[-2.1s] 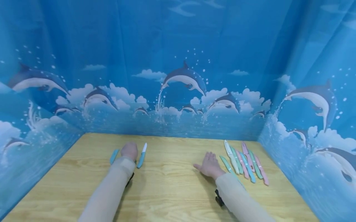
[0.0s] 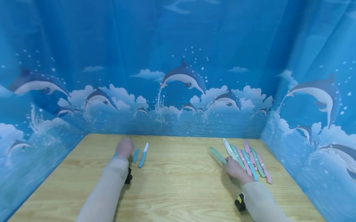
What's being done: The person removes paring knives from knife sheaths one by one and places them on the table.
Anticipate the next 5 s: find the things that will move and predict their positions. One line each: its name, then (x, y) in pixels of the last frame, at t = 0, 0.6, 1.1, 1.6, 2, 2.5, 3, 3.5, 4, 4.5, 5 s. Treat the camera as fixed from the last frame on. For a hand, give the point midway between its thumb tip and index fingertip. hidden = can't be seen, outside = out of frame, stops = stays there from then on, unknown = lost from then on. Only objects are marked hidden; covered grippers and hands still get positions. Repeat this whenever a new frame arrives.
green-handled paring knife with white blade: (224, 161) (189, 158) (185, 167) (187, 167) (187, 168) stops
green knife sheath: (216, 154) (177, 153) (174, 165) (179, 168) stops
left hand: (129, 142) (158, 140) (177, 160) (181, 167) (181, 172) (179, 175) stops
right hand: (225, 162) (189, 161) (181, 168) (182, 170) (184, 171) (185, 172) stops

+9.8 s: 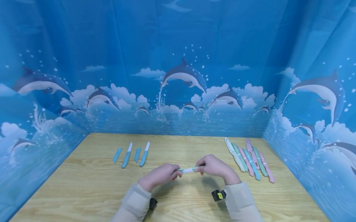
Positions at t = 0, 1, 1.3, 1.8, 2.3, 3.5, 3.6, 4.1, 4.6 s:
green-handled paring knife with white blade: (194, 169) (196, 169) (200, 168) (198, 160) (179, 153) (164, 156) stops
green knife sheath: (180, 170) (179, 170) (175, 169) (168, 159) (162, 152) (157, 153) (157, 153) (156, 154) (155, 156)
left hand: (180, 176) (178, 176) (173, 174) (170, 162) (164, 153) (155, 151) (155, 150) stops
right hand: (194, 171) (197, 171) (202, 170) (198, 161) (178, 154) (164, 156) stops

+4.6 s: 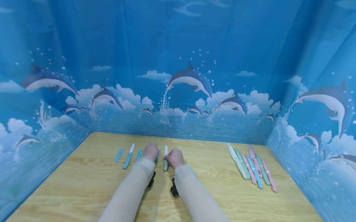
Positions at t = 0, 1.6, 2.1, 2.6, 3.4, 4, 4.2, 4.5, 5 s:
white-handled knife with dark blade: (238, 163) (235, 157) (232, 161) (233, 160) (194, 167) (188, 175) (188, 176) stops
white knife sheath: (231, 151) (232, 150) (230, 153) (226, 151) (179, 162) (176, 174) (178, 175) (181, 176) (181, 178)
left hand: (155, 151) (155, 151) (156, 151) (158, 149) (172, 155) (180, 170) (182, 172) (183, 178) (182, 185)
right hand: (165, 159) (230, 165) (232, 166) (234, 162) (193, 169) (184, 178) (184, 178) (185, 178) (186, 180)

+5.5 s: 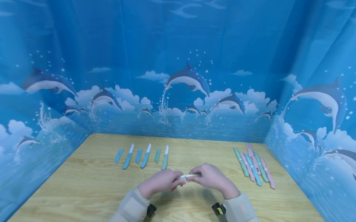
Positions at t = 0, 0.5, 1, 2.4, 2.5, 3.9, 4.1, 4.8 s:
right hand: (186, 179) (187, 180) (188, 180) (188, 181) (188, 181) (192, 180) stops

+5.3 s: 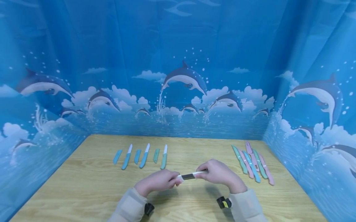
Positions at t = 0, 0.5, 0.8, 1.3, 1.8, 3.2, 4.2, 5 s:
white-handled knife with dark blade: (195, 175) (197, 174) (197, 174) (199, 174) (200, 174) (212, 165) (191, 156) (186, 158)
white knife sheath: (179, 178) (179, 179) (179, 178) (178, 179) (177, 178) (172, 174) (175, 150) (176, 155)
left hand: (179, 184) (179, 184) (179, 184) (178, 185) (177, 184) (173, 180) (177, 150) (176, 152)
right hand: (194, 177) (194, 177) (195, 177) (197, 177) (198, 176) (211, 168) (191, 157) (184, 159)

